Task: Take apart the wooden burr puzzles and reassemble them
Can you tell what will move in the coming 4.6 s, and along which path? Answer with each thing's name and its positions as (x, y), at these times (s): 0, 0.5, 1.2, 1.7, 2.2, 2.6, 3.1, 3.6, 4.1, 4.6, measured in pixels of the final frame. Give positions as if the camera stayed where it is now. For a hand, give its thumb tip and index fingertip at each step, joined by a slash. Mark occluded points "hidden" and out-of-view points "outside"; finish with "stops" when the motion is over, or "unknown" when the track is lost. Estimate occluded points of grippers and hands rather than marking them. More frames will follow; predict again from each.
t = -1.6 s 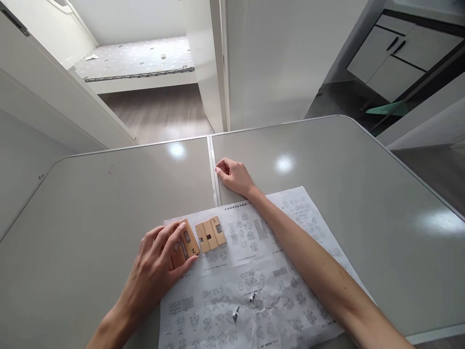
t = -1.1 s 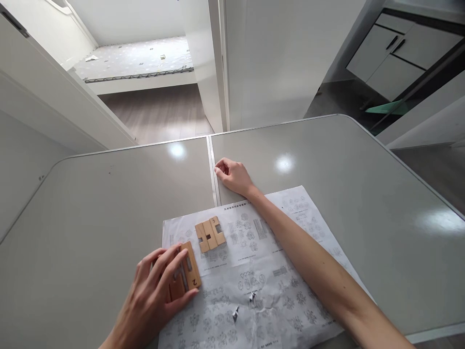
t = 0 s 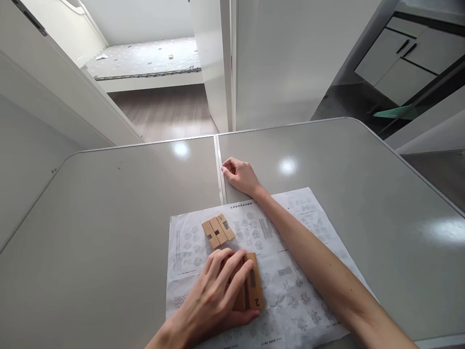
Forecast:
flat slotted wooden slat marked 2: (254, 281) (273, 258) (243, 234) (230, 236) (230, 236) (230, 236) (224, 229) (221, 228) (226, 217) (223, 221)
flat side-notched wooden slat marked 1: hidden hidden hidden (216, 245) (214, 249) (215, 246) (215, 240) (217, 248) (226, 234) (226, 233)
flat notched wooden slat with a line mark: (242, 295) (262, 271) (232, 243) (230, 237) (224, 226) stops
left hand: (257, 305)/(251, 264) (278, 281)/(276, 245) (247, 253)/(243, 215) (230, 260)/(228, 216) (233, 275)/(223, 224) (188, 230)/(231, 231) (203, 226)/(224, 223) (202, 228)/(222, 236) (214, 231)/(224, 234) (213, 233)/(225, 234)
right hand: (223, 169)/(224, 173) (223, 169)/(223, 173) (223, 170)/(223, 173) (222, 170)/(223, 175) (231, 184)/(232, 188) (249, 237)/(250, 235) (242, 237)/(246, 238) (235, 213)/(246, 224) (247, 213)/(244, 221) (240, 216)/(232, 218)

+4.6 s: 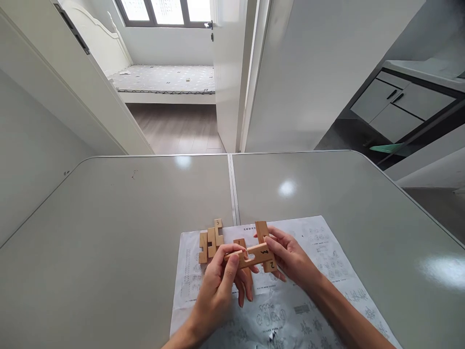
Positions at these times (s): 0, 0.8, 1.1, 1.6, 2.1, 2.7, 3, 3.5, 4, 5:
flat slotted wooden slat marked 2: (264, 244) (258, 238) (259, 236) (260, 242) (253, 244) (253, 243) (248, 248) (247, 245) (238, 246) (233, 247)
flat side-notched wooden slat marked 1: (250, 256) (247, 255) (244, 254) (243, 252) (242, 252) (242, 252) (243, 254) (240, 254) (244, 249) (250, 248)
left hand: (239, 254)/(246, 256) (237, 254)/(244, 260) (233, 253)/(240, 258) (230, 254)/(236, 258) (232, 255)/(239, 260) (233, 254)/(239, 262) (234, 255)/(240, 262) (235, 255)/(240, 260) (236, 257)/(241, 256) (236, 262)/(241, 267)
right hand: (263, 238)/(251, 238) (265, 240)/(244, 243) (267, 239)/(247, 226) (265, 257)/(255, 224) (256, 259)/(249, 226) (256, 262)/(250, 229) (250, 266)/(245, 229) (253, 260)/(243, 233) (248, 262)/(236, 241) (248, 268)/(236, 250)

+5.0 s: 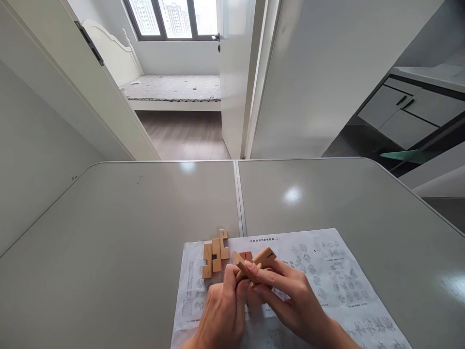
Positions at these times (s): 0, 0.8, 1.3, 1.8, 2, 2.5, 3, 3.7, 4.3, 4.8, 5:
flat slotted wooden slat marked 2: (246, 269) (243, 270) (244, 268) (238, 269) (232, 263) (240, 264) (266, 286) (286, 319) (288, 344) (288, 348) outside
flat side-notched wooden slat marked 1: (259, 262) (256, 261) (257, 261) (243, 258) (237, 254) (245, 255) (275, 282) (297, 319) (312, 330) stops
flat notched wooden slat with a line mark: (247, 257) (247, 257) (247, 257) (247, 257) (247, 257) (264, 278) (285, 246) (301, 298) (301, 319) (301, 311) (302, 313)
left hand: (244, 278)/(250, 284) (241, 282)/(249, 290) (245, 282)/(253, 289) (231, 277)/(234, 293) (222, 269)/(226, 289) (230, 268)/(239, 283) (258, 287)/(255, 306) (274, 316)/(272, 332) (277, 327)/(271, 339) stops
right hand: (257, 286)/(245, 265) (257, 283)/(247, 273) (258, 281)/(250, 276) (261, 281)/(268, 275) (247, 289)/(259, 272) (260, 271)/(261, 274) (289, 235)/(281, 239) (283, 254)/(284, 272) (275, 270)/(282, 286) (277, 274)/(282, 286) (277, 282)/(281, 286)

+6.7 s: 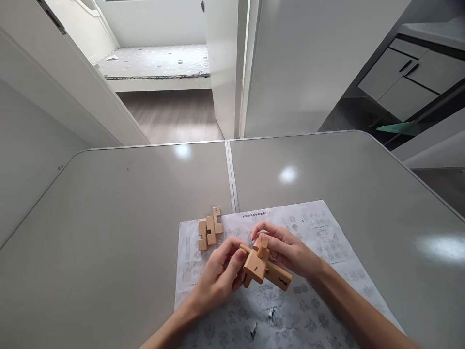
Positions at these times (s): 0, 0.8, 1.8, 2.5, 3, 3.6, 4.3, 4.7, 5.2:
flat slotted wooden slat marked 2: (260, 251) (256, 256) (250, 256) (296, 186) (299, 188) stops
flat side-notched wooden slat marked 1: (270, 270) (265, 270) (250, 274) (299, 191) (302, 191) stops
flat notched wooden slat with a line mark: (256, 265) (250, 271) (236, 263) (295, 190) (296, 193) stops
pale notched wooden block: (203, 235) (203, 235) (203, 235) (203, 235) (203, 235) (203, 235) (201, 235) (205, 238) (222, 247)
pale notched wooden block: (211, 230) (211, 230) (211, 230) (211, 230) (211, 230) (211, 230) (211, 230) (212, 236) (231, 251)
pale wide-notched numbered wooden block: (218, 220) (218, 220) (218, 220) (218, 220) (218, 220) (218, 220) (218, 220) (223, 234) (243, 249)
left hand: (245, 250)/(248, 263) (243, 248)/(243, 259) (230, 233)/(241, 235) (235, 238)/(243, 236) (236, 240)/(244, 240) (223, 250)/(225, 256) (224, 247)/(214, 205) (228, 250)/(220, 210) (229, 270)/(231, 230)
right hand: (260, 235)/(254, 242) (254, 245)/(253, 250) (260, 262)/(250, 263) (291, 198)/(294, 192) (296, 198)/(297, 184) (297, 195)/(298, 190) (270, 218)/(268, 219) (266, 221)/(265, 225) (246, 262)/(242, 237)

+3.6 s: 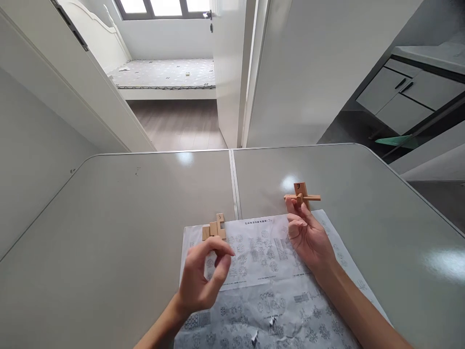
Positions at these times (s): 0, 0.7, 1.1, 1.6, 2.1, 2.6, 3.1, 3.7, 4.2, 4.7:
pale notched wooden block: (206, 234) (206, 239) (210, 242) (226, 252) (226, 238) (230, 237) (243, 248) (221, 229) (226, 235) (228, 234)
pale notched wooden block: (214, 229) (214, 229) (218, 240) (236, 255) (241, 250) stops
pale wide-notched numbered wooden block: (221, 226) (221, 226) (227, 239) (247, 255) (248, 254) (258, 235) (270, 256) (274, 249) (271, 240) (260, 241)
left hand: (228, 254)/(230, 260) (228, 252)/(220, 210) (232, 255)/(225, 216) (232, 276)/(235, 236) (221, 245)/(221, 239) (220, 231)/(220, 241) (240, 253)/(245, 251) (220, 228)/(229, 243) (224, 229)/(236, 228) (228, 231)/(235, 218)
right hand: (299, 204)/(300, 199) (274, 224)/(271, 226) (269, 228)/(268, 232) (249, 268)/(246, 243) (253, 254)/(252, 250) (261, 241)/(257, 232) (279, 257)/(257, 252) (281, 247)/(261, 246) (276, 236)/(262, 246) (265, 234)/(249, 233)

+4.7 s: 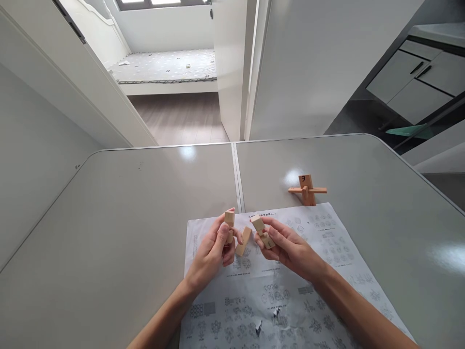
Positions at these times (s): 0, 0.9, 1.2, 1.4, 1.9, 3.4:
pale notched wooden block: (230, 227) (234, 228) (237, 230) (239, 231) (246, 246) (252, 257)
pale wide-notched numbered wooden block: (262, 233) (260, 227) (257, 224) (256, 224) (254, 246) (254, 253)
left hand: (230, 223)/(237, 211) (240, 234)/(237, 206) (244, 238)/(243, 214) (248, 243)/(245, 215) (256, 260)/(250, 221) (245, 249)/(253, 240)
right hand: (268, 226)/(251, 226) (266, 232)/(249, 228) (264, 236)/(251, 237) (264, 235)/(257, 247) (263, 242)/(275, 270) (260, 242)/(277, 277)

